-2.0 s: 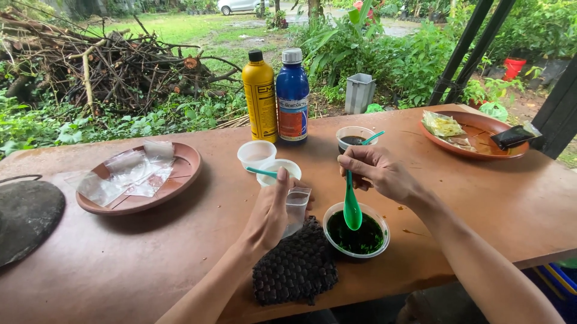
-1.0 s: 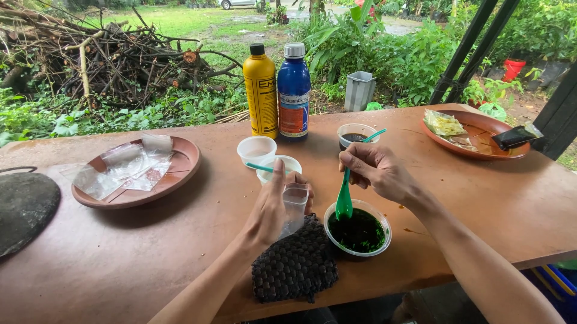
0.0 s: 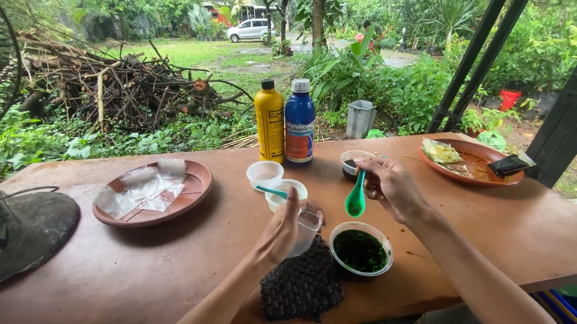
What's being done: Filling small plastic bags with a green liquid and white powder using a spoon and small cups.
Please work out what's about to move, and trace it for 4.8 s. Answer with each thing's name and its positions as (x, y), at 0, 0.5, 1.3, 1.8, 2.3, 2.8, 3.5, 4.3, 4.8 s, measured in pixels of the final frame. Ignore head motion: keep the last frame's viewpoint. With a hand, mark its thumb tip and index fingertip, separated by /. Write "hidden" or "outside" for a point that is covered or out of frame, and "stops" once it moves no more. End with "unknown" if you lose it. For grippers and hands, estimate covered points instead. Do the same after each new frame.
green plastic soup spoon: (357, 194) (325, 188) (314, 205) (349, 187) (351, 223) (348, 223) (356, 207) (325, 188) (319, 191)
right hand: (356, 161)/(360, 173) (337, 152)/(335, 172) (323, 186)/(324, 193) (362, 151)/(359, 164) (346, 183)/(346, 194) (343, 188)/(342, 198) (351, 177)/(354, 187) (337, 154)/(337, 169) (339, 158)/(335, 171)

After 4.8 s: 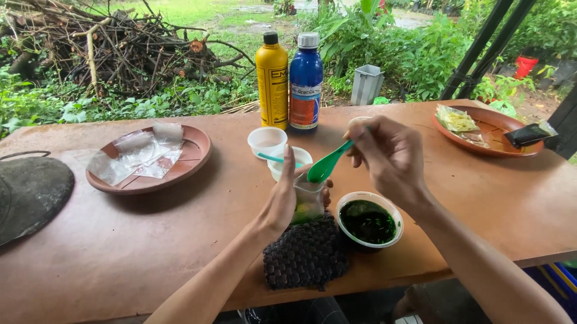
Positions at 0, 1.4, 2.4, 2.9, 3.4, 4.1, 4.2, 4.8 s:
green plastic soup spoon: (328, 162) (356, 188) (359, 187) (367, 168) (339, 155) (331, 157) (334, 156) (373, 167)
small clear plastic bag: (308, 200) (306, 197) (306, 199) (308, 201) (309, 202) (308, 203) (308, 203) (291, 190)
left hand: (287, 150)/(334, 183) (290, 150)/(326, 185) (290, 151)/(327, 186) (290, 152)/(330, 187) (293, 150)/(334, 188) (291, 150)/(337, 186) (290, 151)/(337, 186) (259, 150)/(304, 164)
right hand: (353, 125)/(347, 140) (354, 146)/(354, 164) (354, 147)/(354, 163) (366, 136)/(366, 148) (346, 120)/(348, 133) (353, 115)/(346, 134) (355, 116)/(347, 133) (380, 123)/(376, 137)

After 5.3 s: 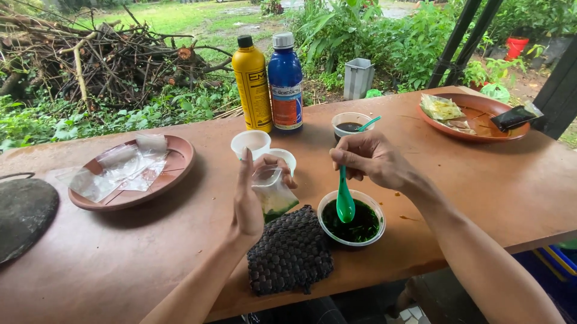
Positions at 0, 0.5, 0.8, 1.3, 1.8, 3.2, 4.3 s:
green plastic soup spoon: (343, 194) (349, 182) (347, 189) (345, 175) (342, 188) (346, 179) (342, 197)
small clear plastic bag: (274, 193) (276, 194) (276, 195) (276, 195) (277, 197) (283, 202) (283, 201)
left hand: (241, 152)/(287, 170) (247, 153)/(291, 173) (249, 153)/(292, 174) (251, 154)/(292, 173) (254, 154)/(295, 173) (261, 155)/(308, 183) (262, 156)/(308, 184)
right hand: (333, 154)/(334, 168) (348, 139)/(348, 155) (340, 152)/(340, 165) (351, 132)/(348, 147) (336, 148)/(336, 162) (336, 145)/(337, 156) (328, 185)/(326, 189)

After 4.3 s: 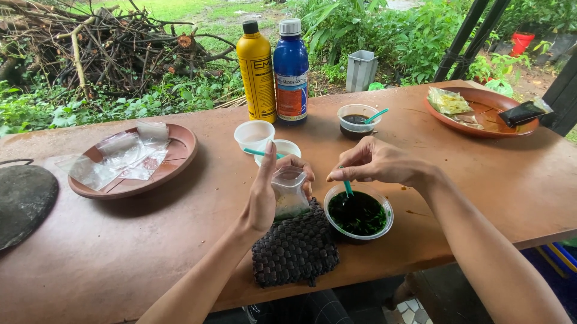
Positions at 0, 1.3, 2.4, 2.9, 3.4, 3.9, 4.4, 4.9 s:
green plastic soup spoon: (349, 191) (358, 177) (350, 192) (363, 186) (346, 180) (361, 185) (347, 175) (364, 179)
right hand: (335, 178)/(332, 182) (370, 142)/(362, 149) (363, 154)/(356, 166) (365, 142)/(360, 160) (365, 139)/(357, 151) (361, 139)/(359, 153) (366, 134)/(360, 147) (364, 133)/(361, 149)

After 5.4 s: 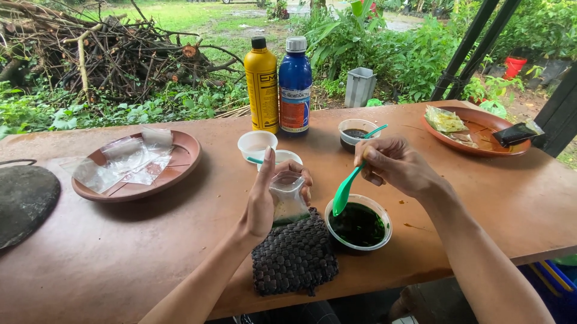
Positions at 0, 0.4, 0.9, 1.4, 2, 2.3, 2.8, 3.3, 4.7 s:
green plastic soup spoon: (344, 189) (356, 202) (357, 191) (347, 185) (346, 192) (351, 182) (359, 190) (349, 180) (350, 195)
right hand: (365, 151)/(357, 162) (361, 165)/(358, 179) (363, 152)/(358, 164) (365, 149)/(361, 162) (358, 157)/(359, 172) (366, 142)/(359, 154) (358, 148)/(353, 161) (364, 142)/(357, 154) (344, 154)/(343, 166)

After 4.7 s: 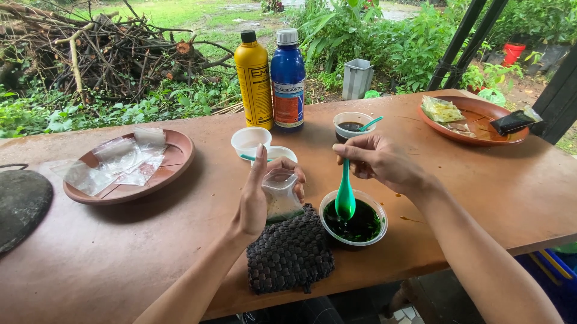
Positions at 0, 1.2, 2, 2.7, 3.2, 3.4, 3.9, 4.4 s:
green plastic soup spoon: (345, 190) (315, 148) (344, 149) (350, 189) (350, 191) (351, 190) (345, 164) (311, 151)
left hand: (259, 148)/(305, 176) (262, 150)/(312, 186) (248, 150)/(302, 171) (247, 149)/(297, 172) (254, 151)/(301, 173) (262, 152)/(307, 180) (265, 153)/(312, 182) (265, 153)/(316, 178)
right hand: (338, 148)/(337, 161) (326, 108)/(331, 126) (368, 102)/(356, 119) (350, 143)/(348, 164) (343, 147)/(343, 166) (345, 148)/(342, 165) (350, 123)/(351, 140) (327, 108)/(323, 128)

